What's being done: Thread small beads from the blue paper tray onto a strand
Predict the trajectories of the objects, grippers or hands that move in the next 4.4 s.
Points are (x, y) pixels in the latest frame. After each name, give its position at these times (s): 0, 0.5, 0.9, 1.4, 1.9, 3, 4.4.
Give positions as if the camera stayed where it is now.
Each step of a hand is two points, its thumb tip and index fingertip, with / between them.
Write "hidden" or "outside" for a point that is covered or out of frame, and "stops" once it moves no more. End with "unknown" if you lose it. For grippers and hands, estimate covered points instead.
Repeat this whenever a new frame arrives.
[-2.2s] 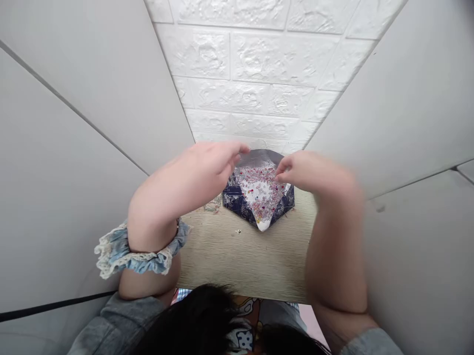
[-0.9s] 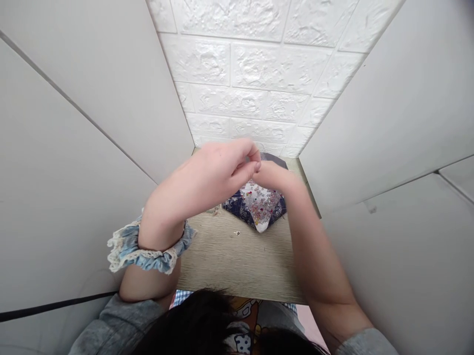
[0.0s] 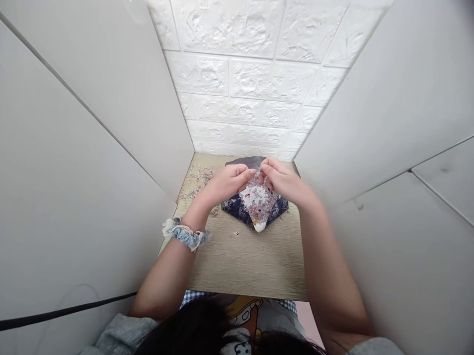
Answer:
thin beading strand: (258, 175) (252, 182) (253, 181) (252, 183) (250, 186) (248, 187) (282, 181)
left hand: (258, 171)/(245, 184) (253, 181)/(249, 190) (254, 182)/(254, 189) (254, 187)/(251, 195) (253, 188)/(247, 199) (251, 181)/(249, 196) (218, 164)/(217, 162)
right hand: (264, 167)/(262, 177) (257, 183)/(256, 182) (259, 181)/(257, 180) (255, 184)/(251, 183) (252, 187)/(250, 186) (252, 192)/(248, 197) (294, 171)/(291, 176)

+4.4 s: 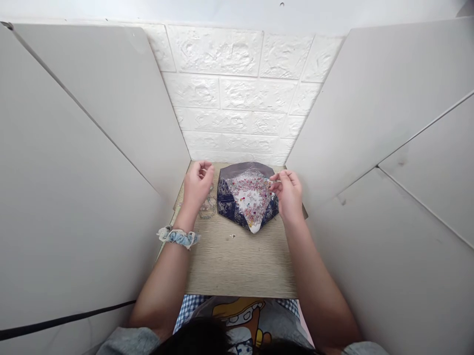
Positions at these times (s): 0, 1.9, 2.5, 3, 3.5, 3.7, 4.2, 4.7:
thin beading strand: (271, 181) hidden (252, 185) stops
left hand: (213, 169)/(212, 168) (271, 192)/(270, 191) (254, 186)/(252, 191) (247, 182)/(245, 188) (247, 182)/(246, 187) (250, 184)/(250, 189) stops

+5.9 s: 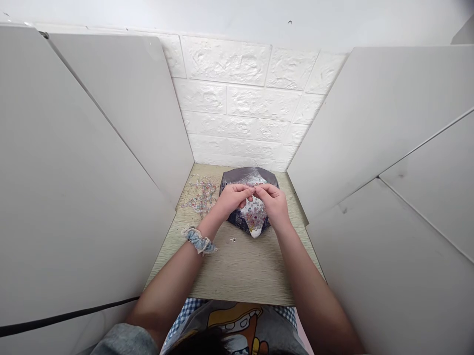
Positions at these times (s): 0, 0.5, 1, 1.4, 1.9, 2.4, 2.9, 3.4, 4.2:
left hand: (257, 189)/(254, 197) (256, 189)/(258, 195) (255, 188)/(258, 190) (249, 183)/(247, 189) (250, 185)/(247, 191) (252, 187)/(249, 195) (253, 189)/(251, 196) (253, 189)/(251, 197) (253, 192)/(249, 203)
right hand: (256, 189)/(254, 192) (257, 190)/(253, 191) (256, 189)/(252, 187) (253, 198)/(249, 201) (250, 201)/(249, 205) (257, 186)/(254, 187) (255, 188)/(254, 188) (253, 190)/(253, 189) (250, 195)/(249, 196)

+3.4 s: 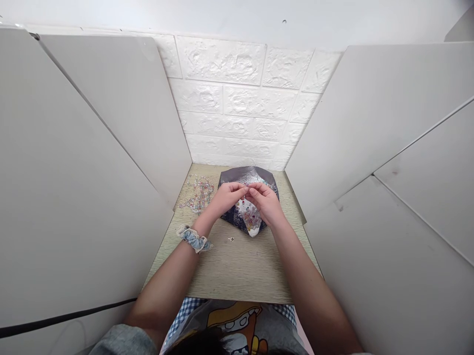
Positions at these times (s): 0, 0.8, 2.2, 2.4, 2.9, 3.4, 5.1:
thin beading strand: (247, 187) (247, 192) (249, 187) (255, 186) (292, 187) (274, 187) hidden
left hand: (250, 189)/(248, 196) (250, 192)/(246, 202) (251, 190)/(249, 190) (249, 190)/(247, 198) (187, 160)/(191, 172) (201, 170)/(205, 179) (240, 187)/(243, 185)
right hand: (250, 189)/(250, 188) (247, 195)/(246, 196) (253, 190)/(249, 194) (266, 184)/(262, 186) (305, 178)/(303, 182) (284, 180)/(281, 183) unknown

